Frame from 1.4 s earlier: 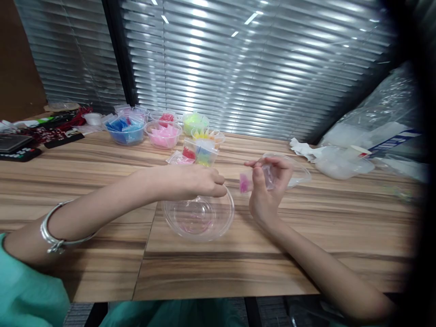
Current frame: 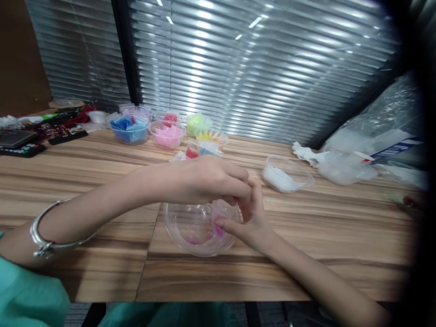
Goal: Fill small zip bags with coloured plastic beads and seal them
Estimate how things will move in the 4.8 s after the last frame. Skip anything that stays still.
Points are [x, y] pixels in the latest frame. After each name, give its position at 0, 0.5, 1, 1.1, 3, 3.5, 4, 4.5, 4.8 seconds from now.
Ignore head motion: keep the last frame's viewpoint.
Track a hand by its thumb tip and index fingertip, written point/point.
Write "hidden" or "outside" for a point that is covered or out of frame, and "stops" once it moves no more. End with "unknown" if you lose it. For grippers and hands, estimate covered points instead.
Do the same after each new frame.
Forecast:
clear round plastic bowl: [200, 222] [200, 222] [200, 222] [200, 222] [200, 222] [202, 226] [204, 221] [205, 218] [206, 213]
small clear zip bag with magenta beads: [223, 216] [222, 219] [221, 221] [221, 220] [227, 220] [231, 222] [228, 221] stops
left hand: [236, 196]/[247, 215] [233, 200]/[240, 217] [234, 202]/[240, 219] [233, 202]/[237, 220] [194, 209]/[192, 220] [195, 239]/[197, 243] unknown
right hand: [212, 224]/[233, 179] [211, 226]/[232, 180] [211, 224]/[230, 181] [211, 224]/[230, 181] [219, 214]/[229, 188] [219, 219]/[233, 192] [215, 221]/[229, 190] [219, 215]/[230, 188] [220, 215]/[233, 188]

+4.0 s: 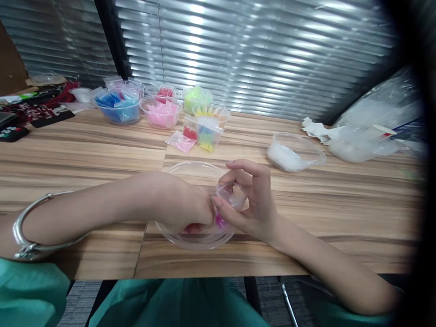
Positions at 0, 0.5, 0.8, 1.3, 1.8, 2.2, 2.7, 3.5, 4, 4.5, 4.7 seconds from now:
clear round plastic bowl: [199, 204] [201, 200] [202, 195] stops
small clear zip bag with magenta beads: [227, 203] [227, 200] [227, 199] [230, 187] [227, 178] [225, 183] [224, 181] [217, 185] stops
handful of magenta beads: hidden hidden hidden [198, 201] [198, 202] [198, 203] [195, 182] [216, 159] [217, 156] hidden hidden
right hand: [213, 203]/[227, 169] [217, 197]/[229, 167] [218, 197]/[232, 167] [219, 194]/[249, 159] [220, 186]/[245, 152] [218, 183]/[240, 150] [219, 181]/[234, 149] [215, 184]/[228, 149] [213, 185]/[224, 150] stops

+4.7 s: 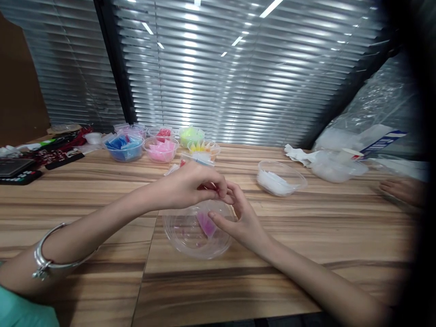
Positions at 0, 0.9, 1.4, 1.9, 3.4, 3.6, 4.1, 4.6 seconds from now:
left hand: [219, 196]/[225, 201] [223, 204]/[233, 207] [220, 206]/[232, 206] [217, 207]/[224, 210] [217, 202]/[231, 211] [216, 202]/[226, 211] [187, 218]/[187, 224] unknown

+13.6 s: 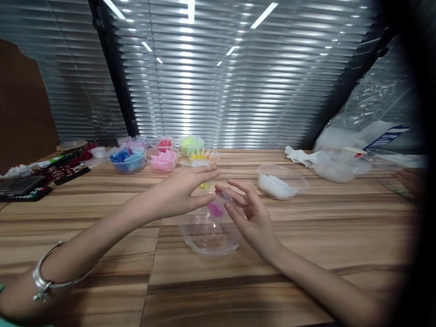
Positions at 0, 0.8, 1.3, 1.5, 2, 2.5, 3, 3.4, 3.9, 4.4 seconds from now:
clear round plastic bowl: [211, 227] [211, 227] [211, 227] [214, 225] [211, 231] [207, 257] [205, 261] [204, 261] [208, 265] [206, 269]
small clear zip bag with magenta beads: [221, 203] [244, 196] [251, 200] [250, 201] [248, 206] [236, 232] [232, 234] [244, 228] [260, 214] [215, 238]
left hand: [218, 196]/[225, 172] [226, 204]/[209, 212] [226, 229]/[229, 233] [228, 232]/[224, 234] [219, 225]/[218, 231] [200, 234]/[203, 229] [195, 243]/[201, 233] [194, 244]/[204, 238] [193, 250]/[206, 246] [192, 250]/[201, 245]
right hand: [228, 205]/[228, 182] [248, 187]/[264, 165] [242, 189]/[243, 179] [242, 189]/[242, 180] [238, 197]/[236, 187] [224, 253]/[214, 214] [224, 257]/[217, 216] [265, 251]/[235, 204] [269, 214]/[280, 186] [214, 259]/[208, 210]

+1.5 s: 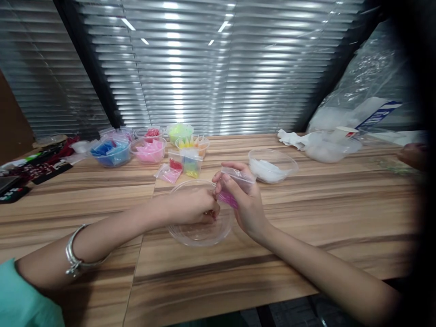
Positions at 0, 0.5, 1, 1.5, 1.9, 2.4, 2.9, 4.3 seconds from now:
clear round plastic bowl: [200, 213] [196, 220] [188, 247] [185, 252] [182, 252] [184, 257] [182, 261] [192, 258]
small clear zip bag with magenta beads: [234, 187] [231, 193] [214, 220] [210, 223] [219, 216] [237, 200] [194, 228] [195, 235]
left hand: [215, 219]/[212, 222] [205, 214]/[205, 219] [182, 225]/[185, 219] [177, 234]/[181, 224] [175, 235]/[183, 229] [173, 241]/[183, 237] [171, 242]/[178, 237] [174, 256]/[197, 248]
right hand: [225, 176]/[226, 166] [220, 184]/[220, 173] [200, 243]/[193, 204] [202, 247]/[194, 205] [239, 239]/[211, 192] [244, 200]/[258, 169] [195, 248]/[186, 200] [196, 253]/[184, 205]

